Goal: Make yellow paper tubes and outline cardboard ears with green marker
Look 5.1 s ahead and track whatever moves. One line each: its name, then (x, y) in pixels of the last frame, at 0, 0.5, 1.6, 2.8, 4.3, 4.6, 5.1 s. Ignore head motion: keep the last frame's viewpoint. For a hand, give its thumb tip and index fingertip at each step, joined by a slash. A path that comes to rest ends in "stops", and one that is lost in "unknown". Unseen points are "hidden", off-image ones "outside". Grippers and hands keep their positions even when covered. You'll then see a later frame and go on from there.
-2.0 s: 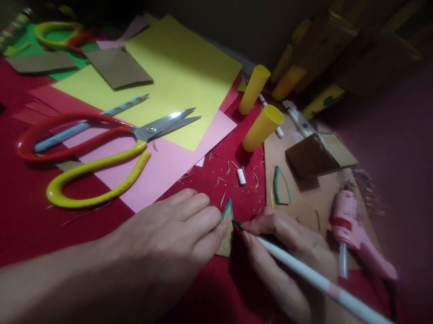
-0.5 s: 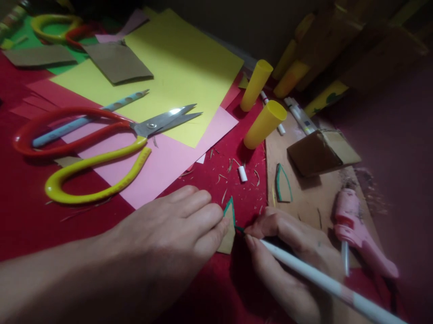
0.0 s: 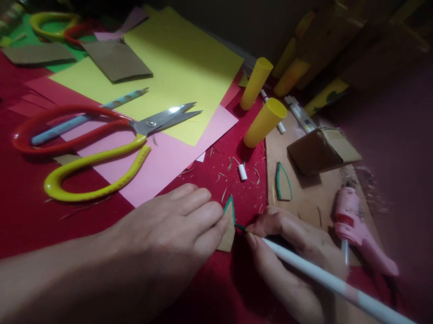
white marker with green tip: (325, 280) (326, 282) (334, 288) (331, 284) (331, 297) stops

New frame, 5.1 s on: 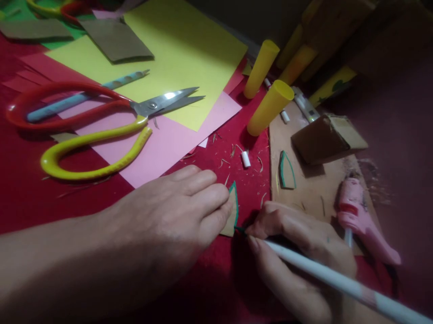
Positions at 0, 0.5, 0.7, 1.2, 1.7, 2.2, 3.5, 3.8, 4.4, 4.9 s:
white marker with green tip: (336, 279) (336, 280) (339, 278) (336, 282) (337, 280) (337, 284) (339, 279) (336, 281) (334, 269) (334, 265)
left hand: (222, 215)/(229, 212) (221, 216)/(227, 214) (221, 219)/(226, 217) (221, 216)/(226, 216) (223, 218)/(224, 219) (220, 218)/(224, 218) (224, 214)/(228, 215) stops
right hand: (250, 231)/(255, 248) (250, 234)/(257, 251) (251, 236)/(259, 252) (249, 239)/(256, 257) (249, 236)/(259, 253) (251, 239)/(257, 258) (254, 232)/(260, 250) (250, 234)/(257, 253) (250, 225)/(255, 233) (251, 221)/(253, 225)

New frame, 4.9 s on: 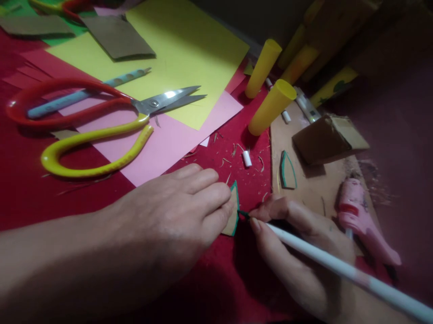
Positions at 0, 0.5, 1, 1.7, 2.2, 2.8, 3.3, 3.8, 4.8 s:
white marker with green tip: (336, 265) (334, 261) (331, 250) (324, 242) (344, 251) (353, 257) (356, 260) (338, 284) (323, 265)
left hand: (224, 216)/(230, 214) (223, 214)/(232, 211) (221, 212)/(232, 211) (226, 219)/(235, 213) (228, 217)/(235, 211) (220, 210)/(228, 213) (194, 177)/(220, 180) (205, 186)/(220, 203) (231, 248)/(225, 235)
right hand: (252, 220)/(254, 225) (253, 214)/(253, 220) (252, 206)/(253, 213) (252, 200)/(251, 207) (264, 203)/(262, 211) (270, 212)/(269, 224) (272, 216)/(271, 230) (253, 234)/(249, 240) (250, 225)/(248, 236)

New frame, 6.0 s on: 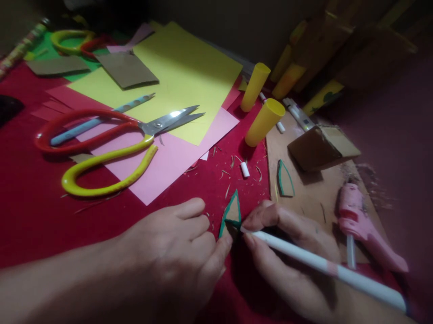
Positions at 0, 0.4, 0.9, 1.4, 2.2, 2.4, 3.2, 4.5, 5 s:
white marker with green tip: (315, 262) (314, 263) (312, 256) (318, 254) (314, 247) (313, 245) (313, 238) (331, 243) (319, 240)
left hand: (220, 258)/(231, 246) (221, 259)/(229, 246) (220, 261)/(231, 245) (221, 257)/(233, 240) (225, 253)/(234, 239) (224, 259)/(234, 242) (224, 248)/(233, 240) (225, 253)/(234, 237) (226, 252)/(234, 239)
right hand: (251, 227)/(249, 240) (249, 229)/(248, 241) (253, 223)/(250, 232) (253, 219)/(253, 226) (255, 217)/(254, 223) (254, 215)/(252, 221) (253, 208)/(253, 214) (263, 211)/(264, 219) (259, 209)/(259, 220)

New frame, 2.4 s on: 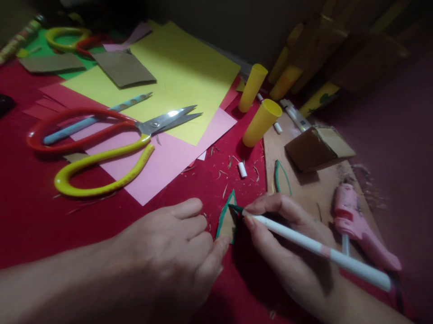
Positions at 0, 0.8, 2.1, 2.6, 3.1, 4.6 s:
white marker with green tip: (309, 244) (309, 237) (326, 242) (315, 239) (321, 242) (333, 250)
left hand: (221, 260)/(231, 243) (221, 248)/(230, 240) (222, 253)/(231, 238) stops
right hand: (251, 215)/(249, 221) (250, 208)/(250, 214) (260, 211)/(261, 219) (256, 209)/(256, 220) (257, 209)/(258, 218) (265, 218)/(265, 229)

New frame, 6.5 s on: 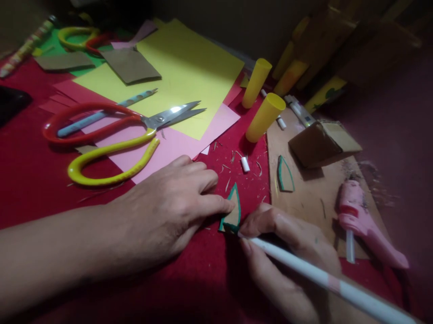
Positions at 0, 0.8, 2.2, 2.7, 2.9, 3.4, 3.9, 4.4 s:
white marker with green tip: (318, 275) hidden (349, 244) (340, 257) (335, 255) (334, 261) (334, 261) (335, 255)
left hand: (214, 202)/(229, 215) (212, 204)/(227, 213) (203, 170)/(216, 179) (218, 213)/(225, 224) (218, 215)/(224, 225) (219, 212)/(224, 225) (219, 215)/(227, 224) (221, 217)/(229, 222)

